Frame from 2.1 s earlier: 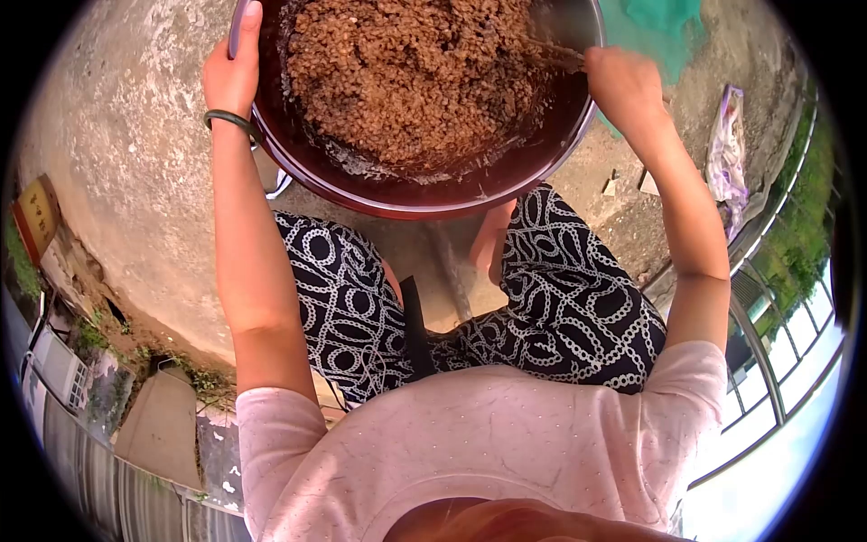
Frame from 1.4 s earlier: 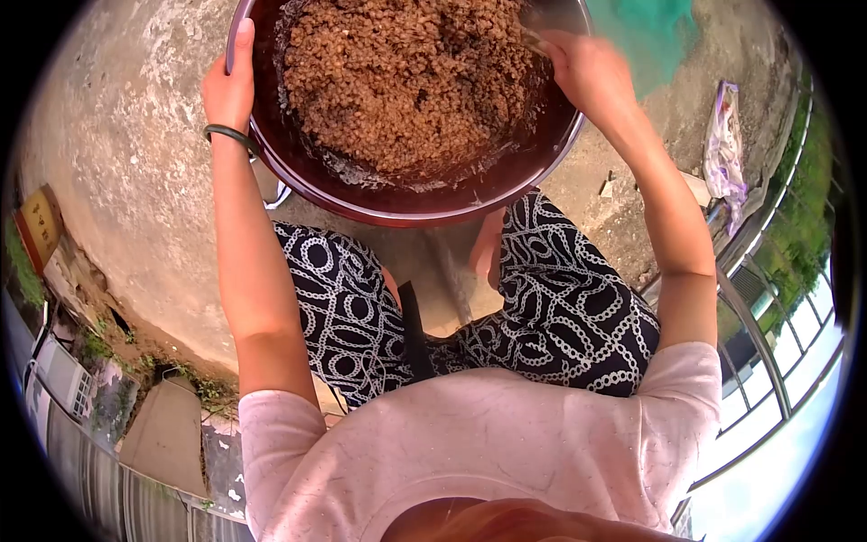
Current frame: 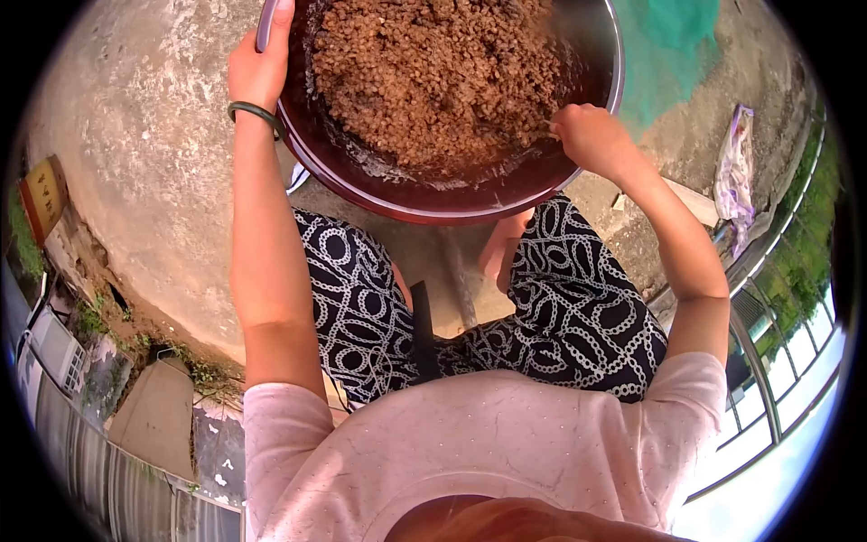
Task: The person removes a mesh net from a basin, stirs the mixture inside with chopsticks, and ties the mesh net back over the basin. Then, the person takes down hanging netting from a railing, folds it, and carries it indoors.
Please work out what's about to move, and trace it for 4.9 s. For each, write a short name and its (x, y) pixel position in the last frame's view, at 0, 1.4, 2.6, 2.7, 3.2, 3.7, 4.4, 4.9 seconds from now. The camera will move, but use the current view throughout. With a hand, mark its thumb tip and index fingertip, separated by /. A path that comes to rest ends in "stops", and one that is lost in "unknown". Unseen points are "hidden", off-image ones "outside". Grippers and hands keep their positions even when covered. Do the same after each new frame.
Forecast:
pair of wooden chopsticks: (545, 130) (474, 73) (466, 37) (465, 35) (573, 45) (475, 136) (480, 106) (509, 100)
right hand: (560, 127)/(567, 131) (478, 63)/(461, 76) (512, 30)/(512, 33) (488, 56)/(489, 53) (607, 73)/(606, 71) (507, 149)/(500, 136) (502, 118)/(509, 117) (546, 117)/(538, 108)

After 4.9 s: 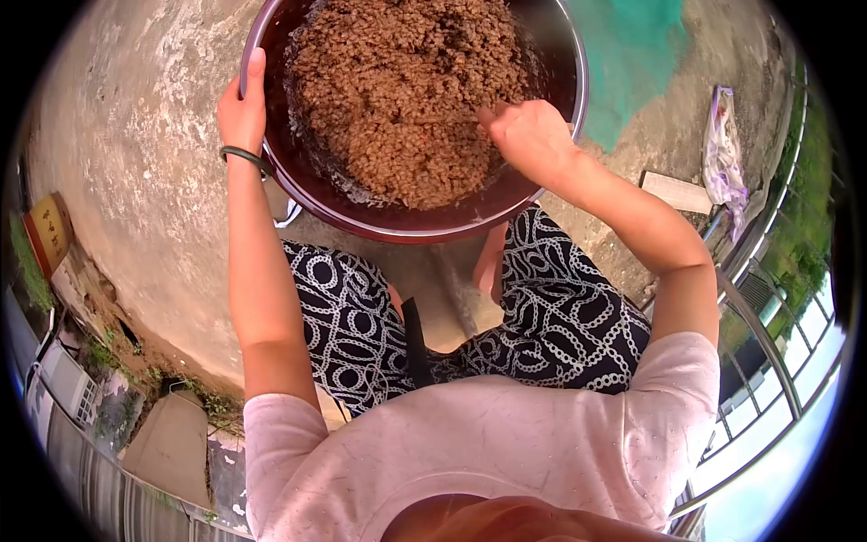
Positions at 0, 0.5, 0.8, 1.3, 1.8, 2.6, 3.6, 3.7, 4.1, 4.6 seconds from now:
pair of wooden chopsticks: (469, 117) (534, 62) (479, 58) (487, 25) (402, 141) (422, 156) (447, 48) (448, 26) (489, 136) (487, 68)
right hand: (506, 128)/(498, 121) (568, 77)/(578, 83) (508, 70)/(509, 72) (508, 40)/(509, 39) (428, 151)/(429, 147) (432, 165)/(450, 162) (489, 63)/(490, 59) (470, 48)/(468, 44) (515, 142)/(516, 141) (512, 82)/(507, 77)

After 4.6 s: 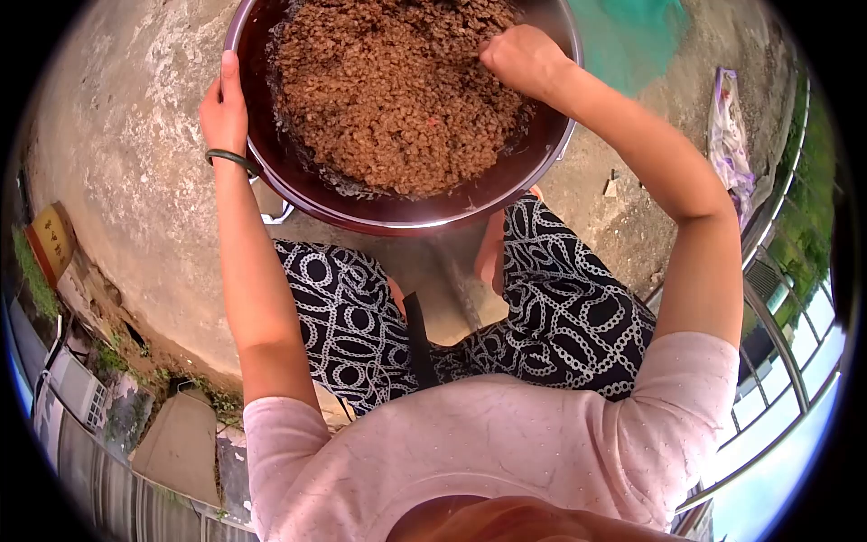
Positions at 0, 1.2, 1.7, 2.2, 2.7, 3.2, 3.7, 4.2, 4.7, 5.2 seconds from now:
pair of wooden chopsticks: (478, 51) (529, 65) (525, 19) (493, 14) (496, 38) outside (373, 76) (435, 65) (342, 95) (408, 119)
right hand: (506, 65)/(500, 60) (575, 86)/(570, 81) (549, 28)/(552, 27) (531, 31)/(532, 29) (524, 46)/(520, 42) outside (379, 87)/(381, 88) (454, 83)/(449, 80) (356, 108)/(364, 122) (454, 140)/(444, 126)

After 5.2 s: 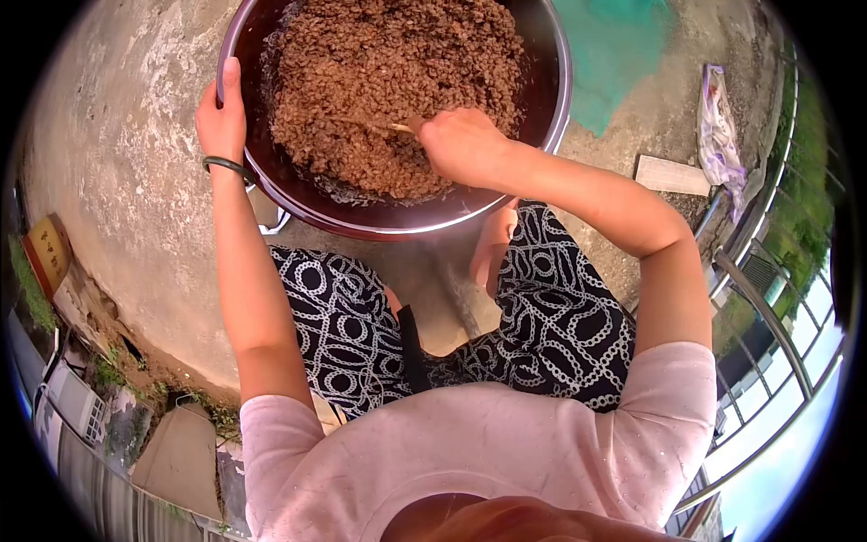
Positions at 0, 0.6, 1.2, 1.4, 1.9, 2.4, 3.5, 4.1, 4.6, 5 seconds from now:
pair of wooden chopsticks: (398, 127) (465, 69) (355, 74) (385, 60) (475, 76) (473, 78) (495, 89) stops
green mesh net: (612, 43) (612, 43) (612, 43) (612, 43) (612, 43) (612, 43) (612, 43) (634, 5) (448, 82) (351, 97)
left hand: (233, 62)/(235, 83) (232, 64)/(230, 80) (228, 62)/(229, 72) (227, 60)/(225, 71) (232, 63)/(229, 73) (230, 63)/(226, 74) (228, 66)/(221, 75) (248, 66)/(217, 74) unknown
right hand: (443, 145)/(433, 132) (497, 89)/(489, 74) (370, 86)/(367, 89) (407, 69)/(410, 69) (504, 92)/(504, 82) (503, 99)/(503, 81) (602, 18)/(607, 6) unknown

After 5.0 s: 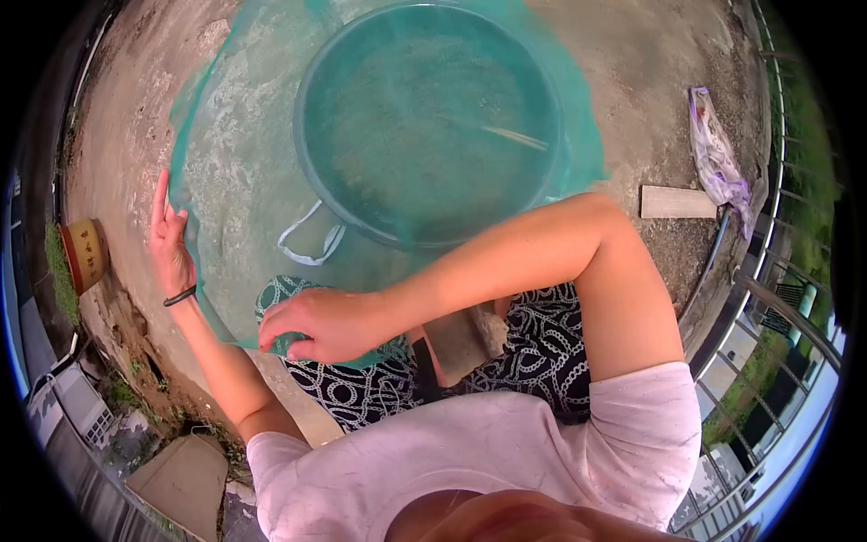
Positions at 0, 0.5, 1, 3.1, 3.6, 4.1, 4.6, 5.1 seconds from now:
green mesh net: (386, 142) (422, 158) stops
white cloth strip: (310, 241) (310, 241) (315, 240) hidden hidden (304, 28) (279, 89) (303, 215)
left hand: (185, 209)/(170, 173) (326, 219)/(290, 189) (342, 256)/(330, 252) unknown
right hand: (294, 358)/(272, 351) (545, 129)/(550, 107) (567, 155)/(581, 132) unknown

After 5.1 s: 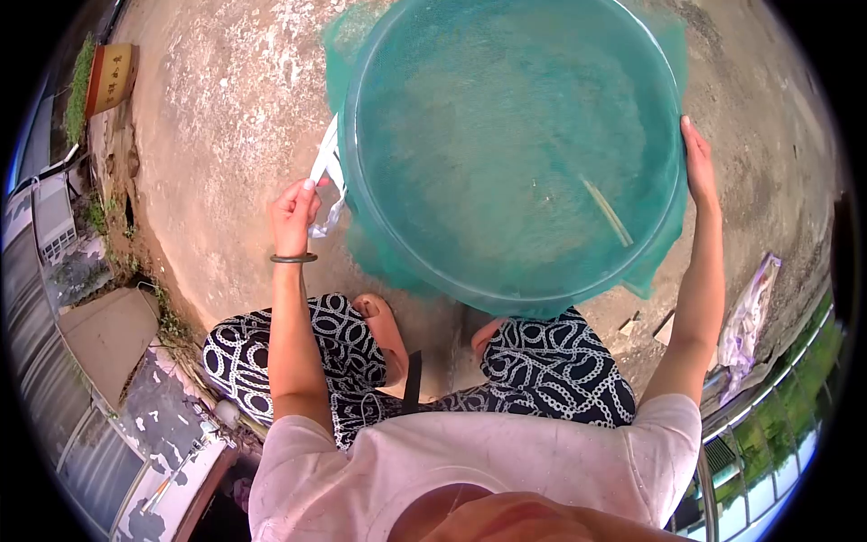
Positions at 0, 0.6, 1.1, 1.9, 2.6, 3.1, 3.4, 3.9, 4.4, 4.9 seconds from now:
white cloth strip: (327, 156) (336, 182) (359, 214) (649, 285) (569, 348) (414, 349) (386, 303) (443, 361) (437, 362) (446, 368)
left hand: (312, 184)/(323, 183) (320, 217)/(338, 210) (391, 243)/(383, 217) (441, 267)/(443, 260) (457, 287)/(454, 289) (456, 350)/(457, 351) (463, 341)/(463, 345) (465, 344)/(447, 375) (463, 352)/(469, 353) (459, 347)/(436, 371)
right hand: (687, 119)/(670, 124) (682, 114)/(663, 116) (684, 131)/(671, 138) (632, 286)/(638, 285) (535, 372)/(528, 372) (499, 333)/(490, 336) (471, 321)/(472, 326) (396, 366)/(402, 366) (407, 361)/(418, 358) (475, 360)/(470, 346)

